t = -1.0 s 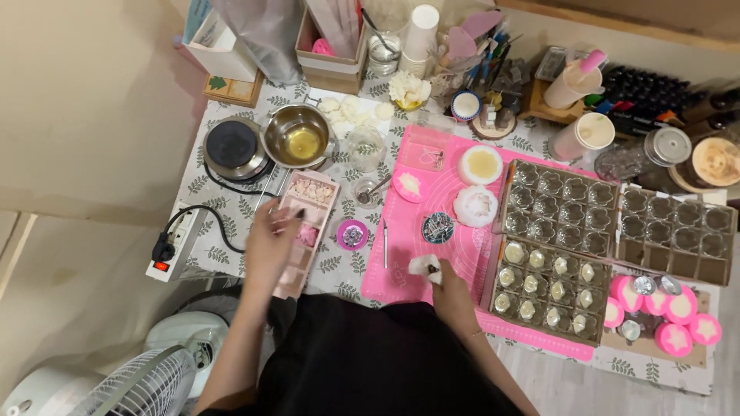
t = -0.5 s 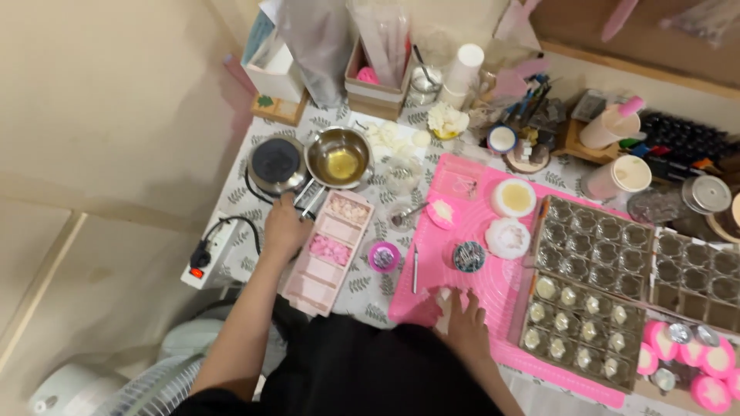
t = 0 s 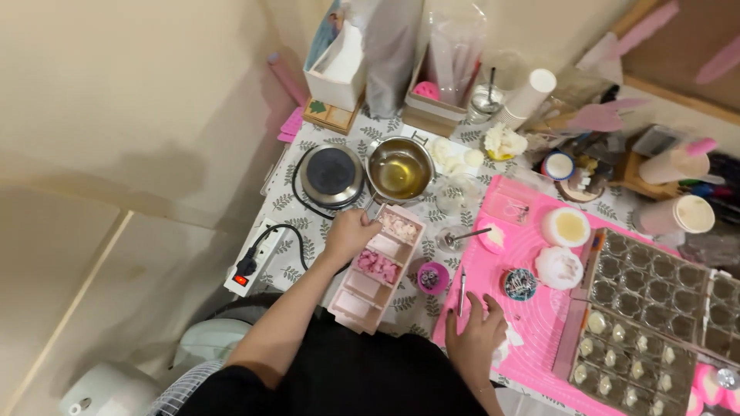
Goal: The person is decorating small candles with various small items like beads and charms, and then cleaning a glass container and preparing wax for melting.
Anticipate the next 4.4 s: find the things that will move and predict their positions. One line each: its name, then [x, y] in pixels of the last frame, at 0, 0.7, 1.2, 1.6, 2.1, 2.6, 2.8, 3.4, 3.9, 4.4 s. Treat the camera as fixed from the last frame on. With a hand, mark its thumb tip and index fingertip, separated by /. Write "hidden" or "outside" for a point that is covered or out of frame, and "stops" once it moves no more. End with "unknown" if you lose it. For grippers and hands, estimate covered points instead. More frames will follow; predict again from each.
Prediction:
steel melting pot with wire handle: [399, 170] [311, 150] [312, 152] [315, 159] [318, 163] [336, 161] stops
pink compartment tray with wax pieces: [378, 267] [378, 267] [378, 267] [378, 267] [378, 267] [378, 267] [378, 267] [393, 255] [387, 249] [340, 254]
crumpled white tissue: [504, 343] [504, 343] [504, 343] [504, 343] [504, 343] [504, 343] [504, 343] [504, 343] [490, 332] [485, 327]
left hand: [378, 227]/[366, 231] [299, 217]/[285, 229] [298, 218]/[282, 230] [297, 224]/[281, 235] [299, 230]/[289, 229] [325, 238]/[330, 218] [367, 258]/[362, 227] [401, 309]/[357, 257] [406, 304]/[355, 266] [357, 347]/[303, 290]
right hand: [451, 315]/[472, 294] [316, 227]/[333, 213] [324, 221]/[344, 206] [323, 222]/[342, 210] [319, 230]/[336, 216] [448, 292]/[433, 287] [454, 291]/[450, 282] [437, 280]/[435, 270] [504, 328]/[503, 315] [497, 315]/[500, 306]

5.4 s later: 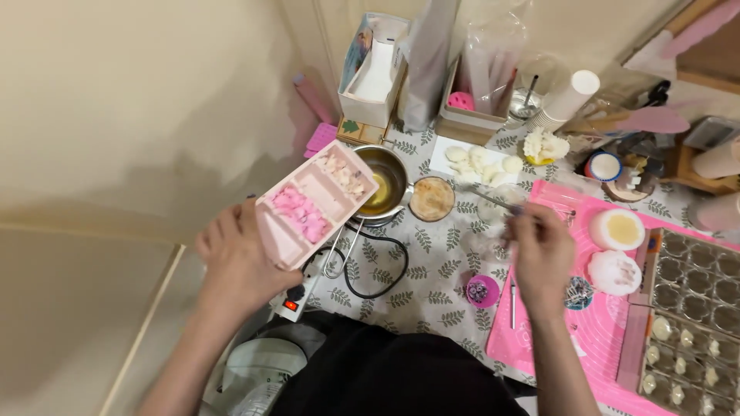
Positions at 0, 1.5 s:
metal spoon: [494, 200] [367, 168]
left hand: [292, 277]/[249, 200] [274, 249]/[257, 182]
right hand: [521, 214]/[515, 210] [374, 167]/[372, 164]

